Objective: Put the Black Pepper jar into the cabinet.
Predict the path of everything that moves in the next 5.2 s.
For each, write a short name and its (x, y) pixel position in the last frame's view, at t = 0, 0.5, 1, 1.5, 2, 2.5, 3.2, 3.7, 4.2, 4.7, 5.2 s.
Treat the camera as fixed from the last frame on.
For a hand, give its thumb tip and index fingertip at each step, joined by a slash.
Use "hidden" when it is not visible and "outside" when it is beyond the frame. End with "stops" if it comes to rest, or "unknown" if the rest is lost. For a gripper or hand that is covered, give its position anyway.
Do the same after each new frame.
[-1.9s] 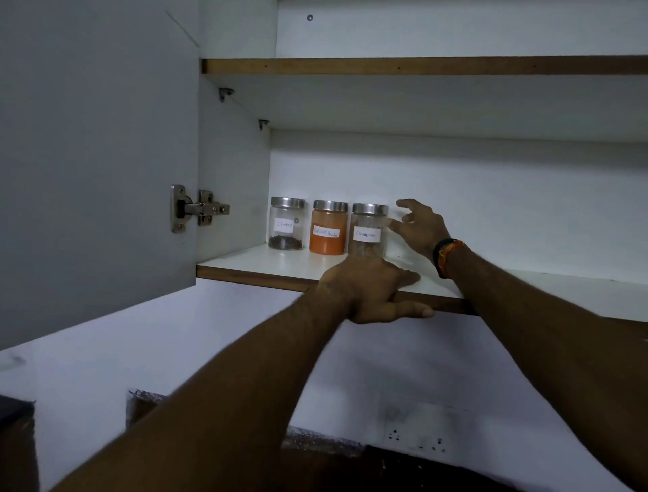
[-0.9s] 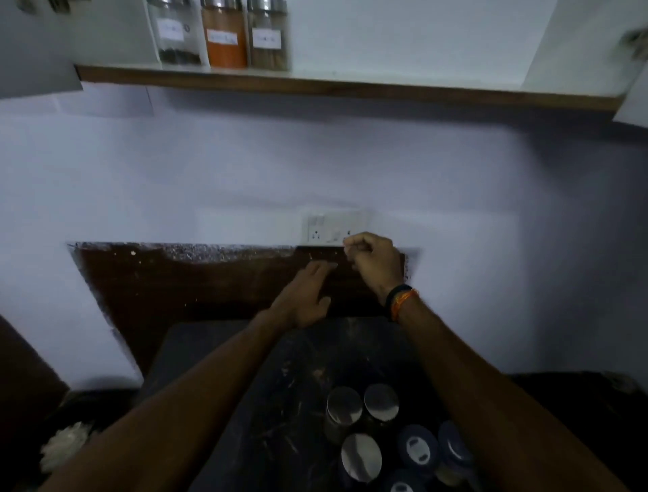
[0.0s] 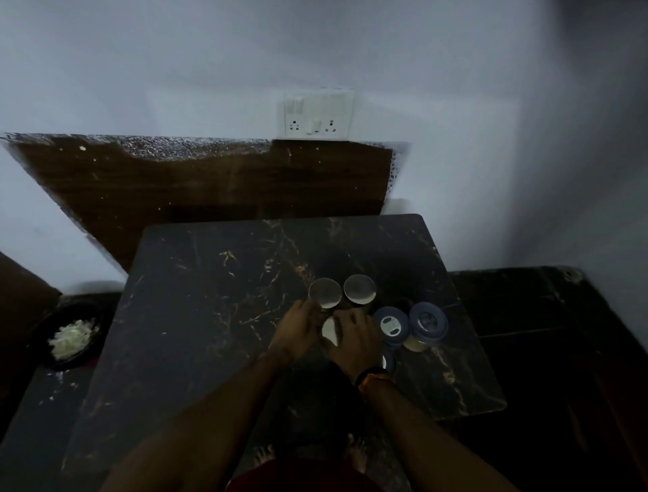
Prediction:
steel-lidded glass jar labelled Black Pepper: (335, 336) (335, 326) (324, 257) (341, 180) (343, 85) outside outside outside outside outside outside
left hand: (319, 319)/(321, 309) (300, 314)/(307, 312) (299, 248)/(319, 250) (320, 196)/(335, 189) (337, 111)/(323, 82) outside outside outside stops
right hand: (320, 338)/(333, 318) (321, 332)/(334, 302) (338, 252)/(343, 212) (363, 161)/(354, 139) (375, 48)/(357, 38) outside outside outside outside outside outside

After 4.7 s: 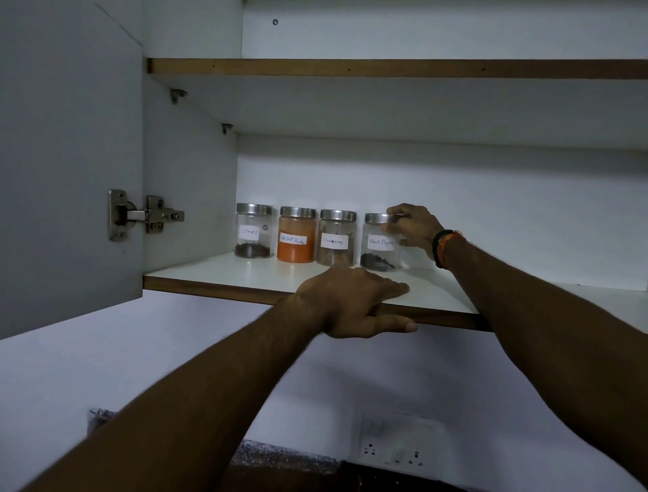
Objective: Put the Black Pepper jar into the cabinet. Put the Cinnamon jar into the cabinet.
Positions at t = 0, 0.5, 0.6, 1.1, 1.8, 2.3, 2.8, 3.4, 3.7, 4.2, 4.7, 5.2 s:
steel-lidded glass jar labelled Cinnamon: outside outside outside outside outside outside outside outside outside outside outside (556, 345)
left hand: (409, 319)/(405, 283) (409, 319)/(404, 283) (410, 319)/(406, 285) (413, 318)/(416, 292) outside outside outside outside outside outside outside/(485, 400) (528, 276)/(483, 293)
right hand: (386, 227)/(387, 216) (391, 221)/(408, 209) (397, 227)/(410, 217) (482, 298)/(475, 299) outside outside outside outside outside outside (564, 393)/(522, 366) (567, 269)/(503, 270)

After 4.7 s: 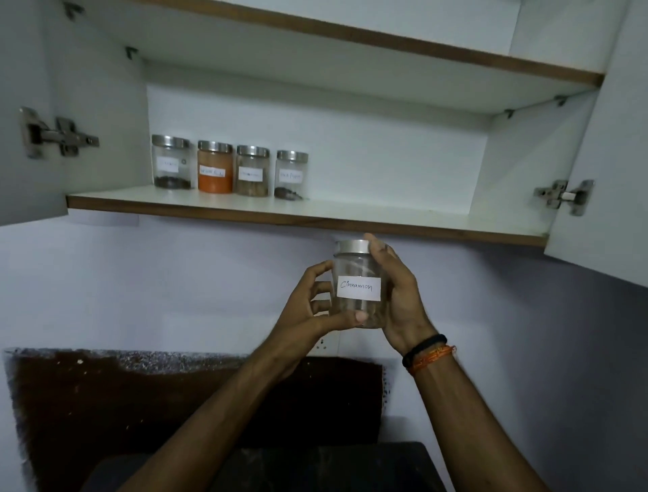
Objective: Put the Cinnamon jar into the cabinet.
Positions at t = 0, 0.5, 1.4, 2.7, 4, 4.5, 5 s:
steel-lidded glass jar labelled Cinnamon: (359, 284) (360, 216) (338, 175) (329, 181) stops
left hand: (363, 314)/(337, 260) (358, 182)/(342, 199) (340, 148)/(343, 144) (331, 165)/(327, 162) (343, 215)/(347, 195) (348, 422)/(353, 404) outside
right hand: (371, 245)/(359, 240) (377, 177)/(356, 185) (381, 189)/(382, 218) (386, 198)/(385, 219) (375, 217)/(375, 219) (367, 408)/(361, 398) outside

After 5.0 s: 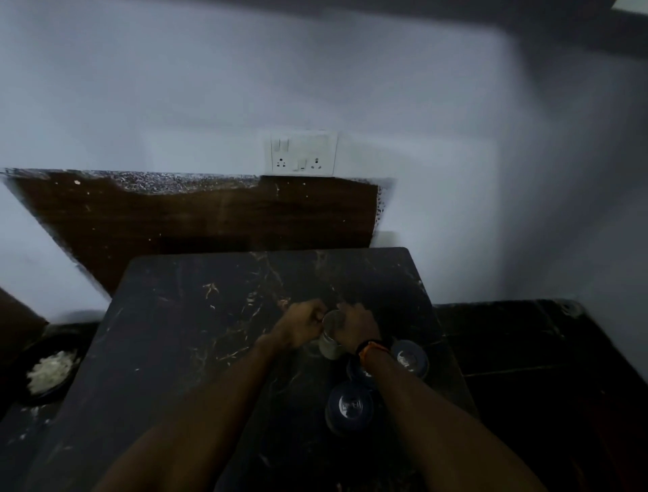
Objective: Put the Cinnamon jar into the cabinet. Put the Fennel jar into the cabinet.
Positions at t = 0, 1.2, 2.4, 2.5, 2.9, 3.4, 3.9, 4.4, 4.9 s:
steel-lidded glass jar labelled Fennel: (333, 334) (308, 300) (347, 114) (353, 65) outside outside outside outside outside
left hand: (321, 326)/(326, 316) (284, 301)/(307, 307) (328, 140)/(332, 119) (333, 98)/(336, 78) outside outside outside outside outside
right hand: (327, 328)/(339, 308) (312, 298)/(324, 257) (366, 75)/(353, 69) (371, 18)/(358, 21) outside outside outside outside outside

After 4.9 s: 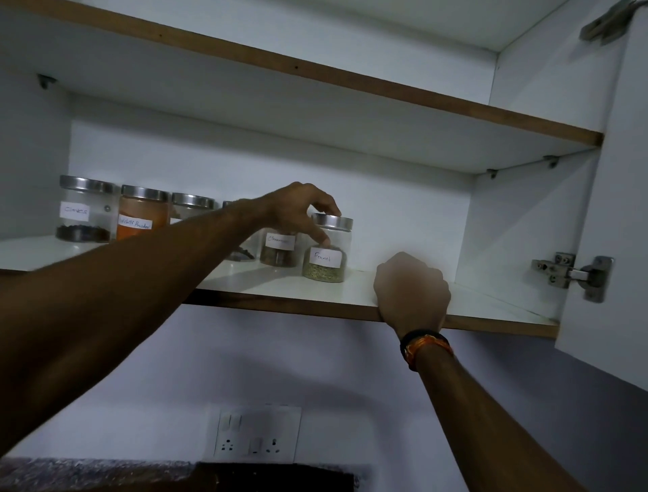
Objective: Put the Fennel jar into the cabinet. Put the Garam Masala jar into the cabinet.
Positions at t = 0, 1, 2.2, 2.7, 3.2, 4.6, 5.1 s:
left hand: (330, 238)/(335, 217) (325, 236)/(330, 208) outside outside outside outside outside
right hand: (391, 263)/(388, 272) (392, 263)/(390, 275) outside outside unknown

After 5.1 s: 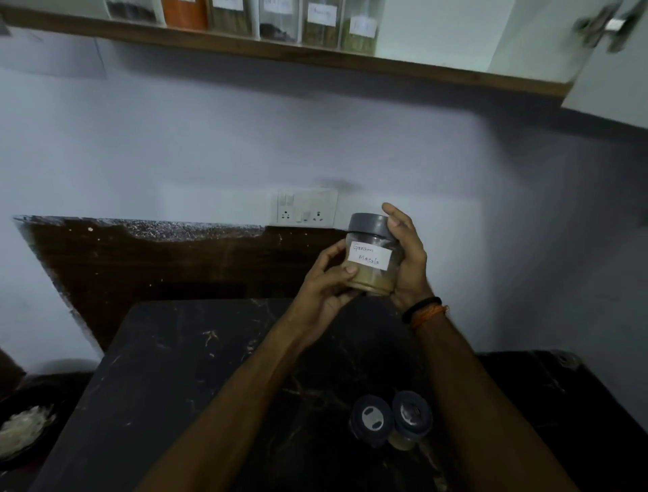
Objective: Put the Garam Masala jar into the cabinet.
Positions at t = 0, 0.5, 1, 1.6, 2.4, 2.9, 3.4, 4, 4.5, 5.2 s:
grey-lidded jar labelled Garam Masala: (372, 255) (403, 175) (468, 70) outside outside (419, 22) (410, 26) (409, 28) (416, 23) (416, 23)
left hand: (356, 270)/(350, 244) (392, 196)/(377, 155) (463, 60)/(439, 53) outside outside (429, 2)/outside (414, 9)/(411, 4) (413, 10)/(411, 4) (431, 19)/(427, 5) (406, 160)/(410, 158)
right hand: (388, 223)/(382, 211) (421, 133)/(404, 137) (495, 7)/(461, 28) outside (479, 20)/(468, 50) (480, 25)/(472, 53) (480, 27)/(472, 53) (481, 27)/(470, 54) (469, 37)/(465, 63) (437, 180)/(427, 173)

